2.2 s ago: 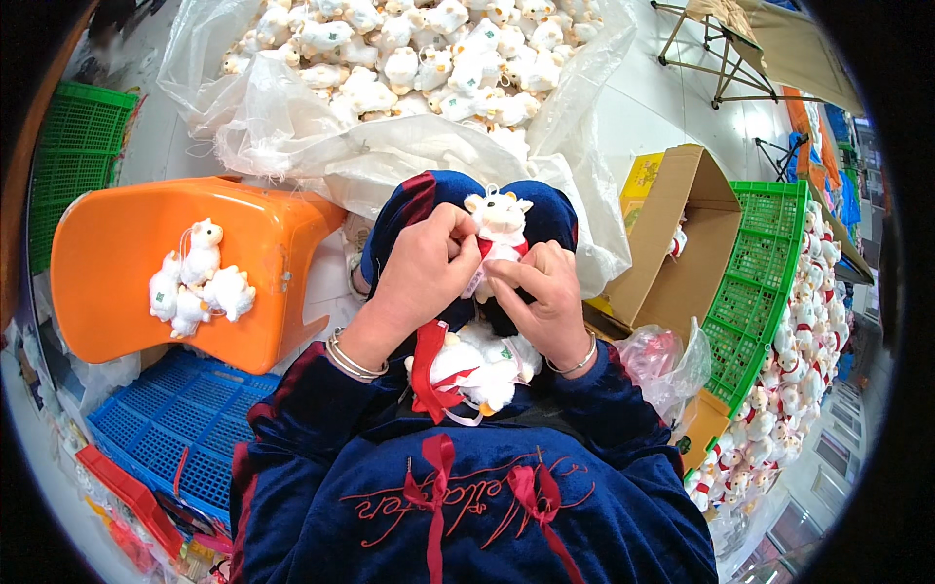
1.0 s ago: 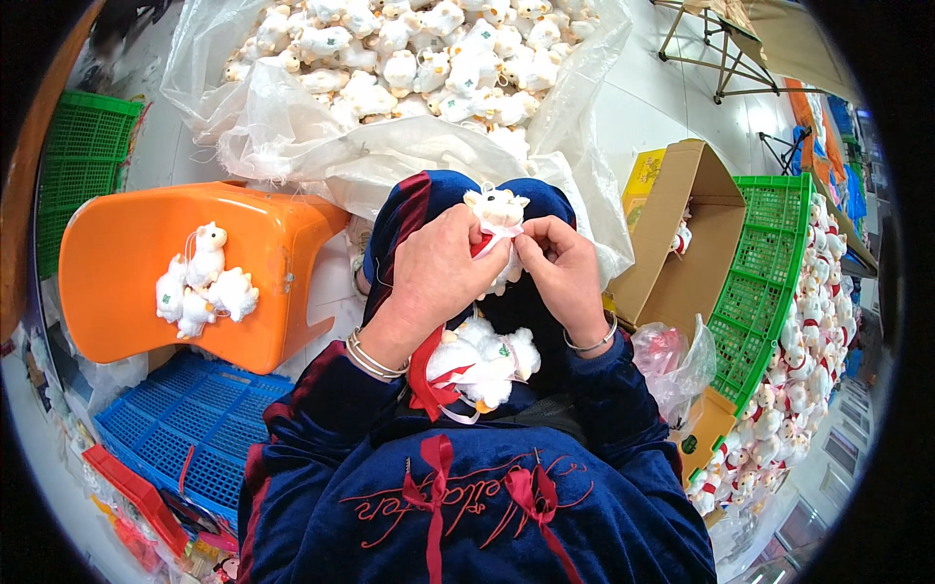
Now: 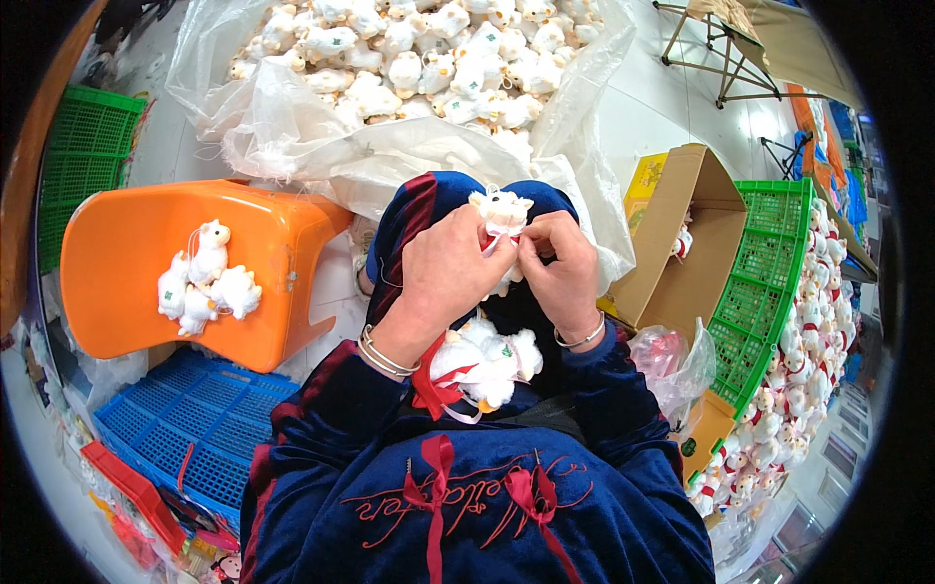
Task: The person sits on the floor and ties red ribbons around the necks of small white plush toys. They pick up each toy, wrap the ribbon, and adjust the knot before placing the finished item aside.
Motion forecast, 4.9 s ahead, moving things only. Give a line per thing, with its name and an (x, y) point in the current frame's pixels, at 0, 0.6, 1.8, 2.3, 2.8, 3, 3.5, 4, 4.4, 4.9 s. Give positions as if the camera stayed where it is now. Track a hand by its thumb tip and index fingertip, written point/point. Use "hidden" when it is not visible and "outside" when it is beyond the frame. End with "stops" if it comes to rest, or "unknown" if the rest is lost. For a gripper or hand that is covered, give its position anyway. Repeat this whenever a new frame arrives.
white plush toy: (500, 234) (499, 239) (502, 237) (509, 239) (502, 237) (529, 247) hidden hidden hidden hidden
red cape with pale ribbon: (500, 238) (501, 239) (504, 239) (510, 246) (492, 251) (523, 255) hidden hidden hidden hidden
red cape with pale ribbon: (431, 372) (431, 372) (431, 372) (431, 372) (431, 372) (431, 372) (431, 372) (494, 328) (541, 300) (566, 277)
left hand: (505, 242)/(475, 239) (478, 212)/(466, 231) (488, 238)/(480, 244) (504, 246)/(482, 239) (485, 273)/(476, 266) (488, 275)/(487, 258) (405, 266)/(405, 264) (437, 353)/(448, 332) (493, 327)/(493, 305) (520, 265)/(533, 244)
right hand: (522, 240)/(528, 235) (549, 224)/(542, 234) (525, 238)/(524, 234) (516, 281)/(532, 273) (495, 280)/(525, 239) (522, 287)/(559, 252) (568, 338)/(577, 309) (532, 328)/(524, 327) (601, 306)/(579, 327) (629, 300)/(606, 323)

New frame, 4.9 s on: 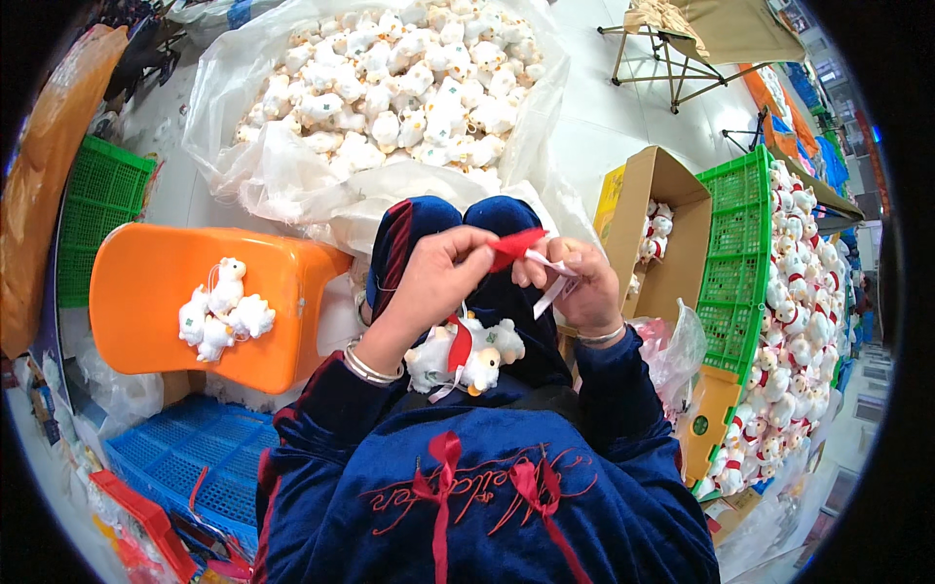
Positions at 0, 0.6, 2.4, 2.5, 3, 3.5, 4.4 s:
white plush toy: (503, 340) (509, 337) (462, 246) (461, 242) (468, 232) stops
red cape with pale ribbon: (517, 248) (446, 226) (488, 230) (487, 228) (484, 225) (485, 234) (456, 233)
left hand: (485, 252)/(494, 237) (429, 222)/(438, 216) (479, 250)/(467, 236) (475, 243)/(460, 232) (472, 229)/(456, 236) (458, 239)/(447, 243) (458, 244)/(450, 244)
right hand: (572, 254)/(560, 282) (514, 353)/(514, 321) (485, 230)/(491, 234) (492, 228)/(497, 231) (479, 229)/(486, 230) (487, 233)/(491, 238) (493, 230)/(492, 234)

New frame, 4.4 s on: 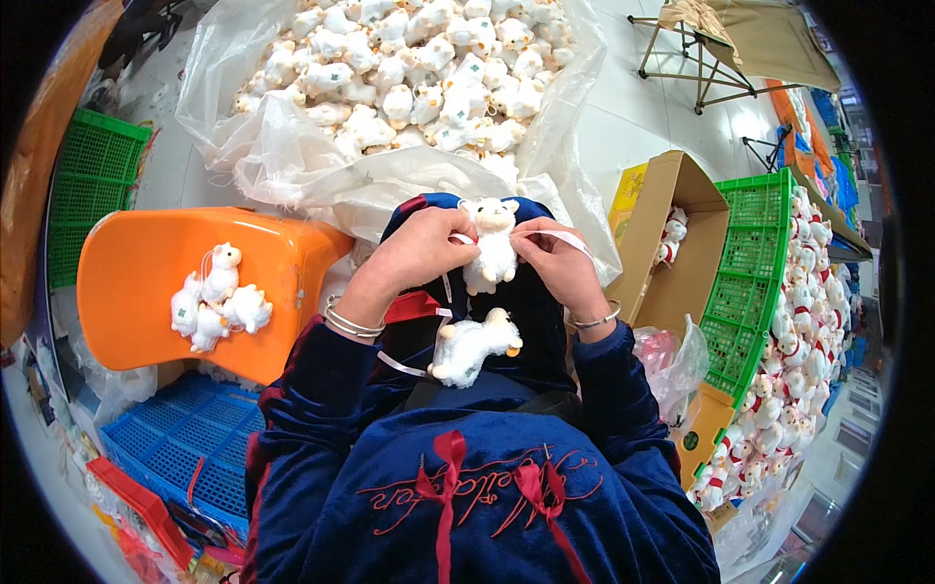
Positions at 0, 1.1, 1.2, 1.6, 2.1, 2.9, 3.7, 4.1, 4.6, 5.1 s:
red cape with pale ribbon: (475, 239) (490, 241) (484, 240) (489, 242) (504, 228) (496, 235) (491, 240) stops
left hand: (475, 249)/(466, 246) (501, 239)/(505, 227) (502, 238)/(503, 229) (502, 234)/(501, 231) (502, 231)/(504, 221) (495, 234)/(498, 220) (502, 240)/(501, 228) (503, 246)/(502, 233) (497, 231)/(498, 221) (498, 227)/(498, 223)
right hand: (514, 235)/(511, 239) (498, 232)/(494, 228) (499, 227)/(493, 222) (510, 214)/(509, 216) (533, 212)/(530, 202) (509, 235)/(508, 240) (511, 237)/(504, 234) (516, 238)/(518, 232) (506, 245)/(506, 233) (506, 231)/(515, 231)

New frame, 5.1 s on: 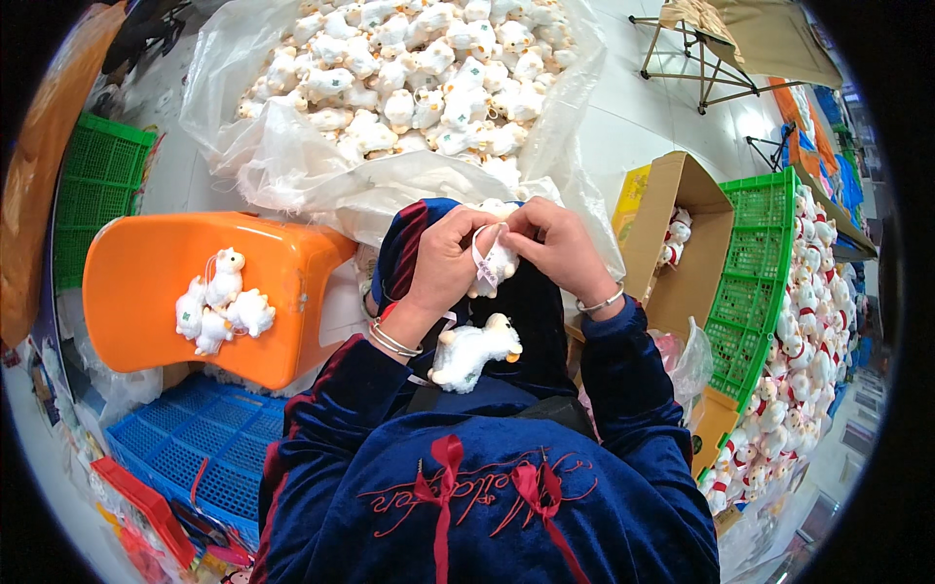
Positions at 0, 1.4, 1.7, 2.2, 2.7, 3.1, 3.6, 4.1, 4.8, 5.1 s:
left hand: (497, 231)/(497, 227) (498, 243)/(498, 233) (494, 246)/(493, 234) (494, 245)/(493, 233) (494, 246)/(493, 235) (473, 244)/(475, 231) (480, 255)/(495, 251) (488, 238)/(485, 243) (493, 239)/(489, 242) (498, 236)/(495, 238)
right hand: (506, 235)/(515, 234) (517, 227)/(520, 226) (522, 230)/(525, 242) (523, 203)/(525, 222) (533, 188)/(523, 202) (514, 214)/(521, 218) (492, 242)/(497, 230) (497, 239)/(502, 233) (499, 234)/(500, 234) (504, 230)/(502, 232)

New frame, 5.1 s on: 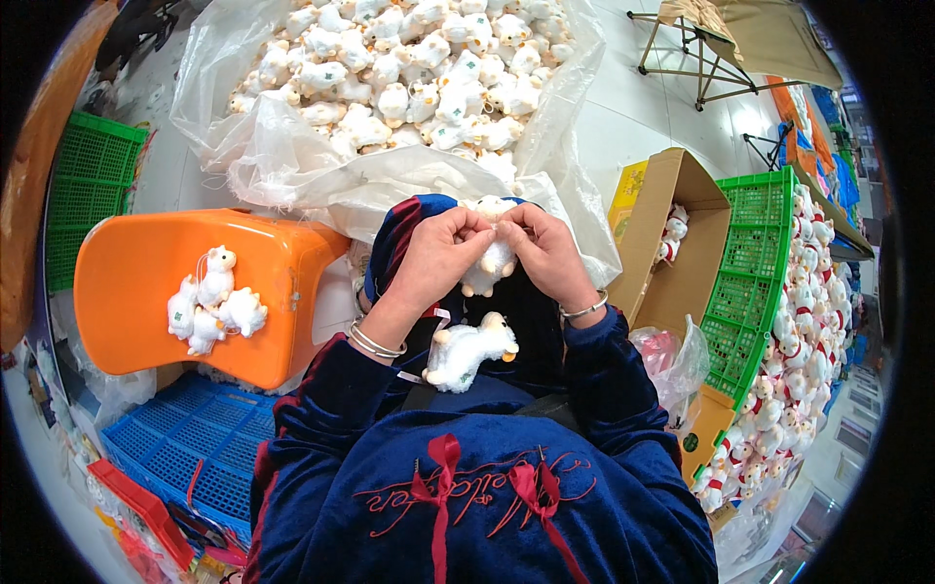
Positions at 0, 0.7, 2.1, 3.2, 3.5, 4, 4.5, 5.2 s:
red cape with pale ribbon: (492, 229) (504, 225) (511, 232) (502, 231) stops
right hand: (501, 227)/(498, 229) (515, 223)/(516, 228) (513, 224)/(515, 221) (515, 241)/(509, 234) (508, 235)/(509, 228) (504, 232)/(512, 229) (505, 241)/(512, 237) (507, 242)/(510, 230)

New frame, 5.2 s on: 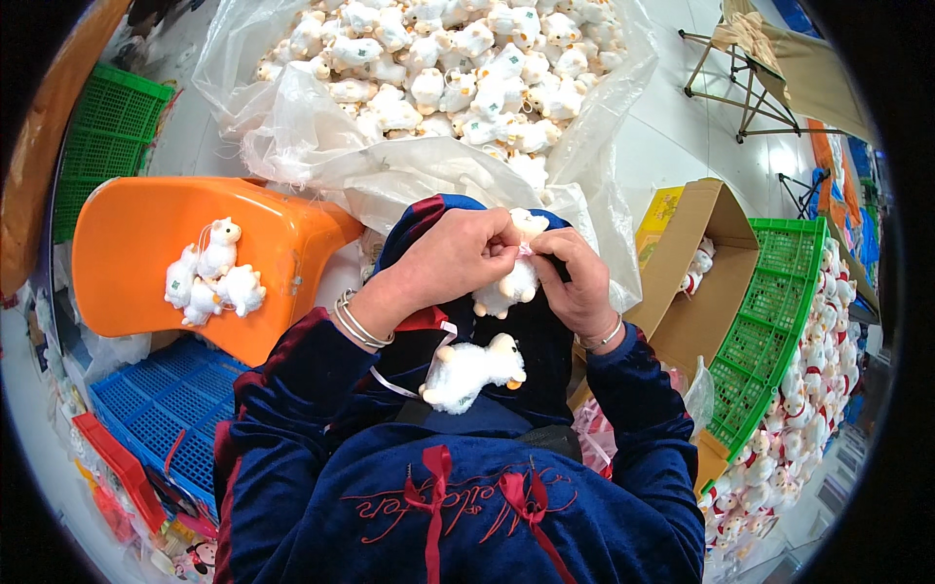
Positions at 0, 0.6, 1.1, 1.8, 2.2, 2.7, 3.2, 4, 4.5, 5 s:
left hand: (513, 254)/(507, 250) (493, 238)/(487, 248) (505, 248)/(492, 252) (520, 253)/(503, 256) (518, 255)/(498, 250) (521, 268)/(499, 263) (522, 273)/(500, 264) (504, 253)/(493, 260) (516, 251)/(489, 255) (522, 257)/(493, 259)
right hand: (529, 258)/(534, 246) (589, 244)/(578, 240) (545, 271)/(551, 265) (561, 267)/(561, 264) (533, 261)/(537, 261) (538, 254)/(535, 265) (556, 245)/(544, 265) (547, 253)/(541, 269) (545, 246)/(542, 262) (537, 246)/(536, 255)

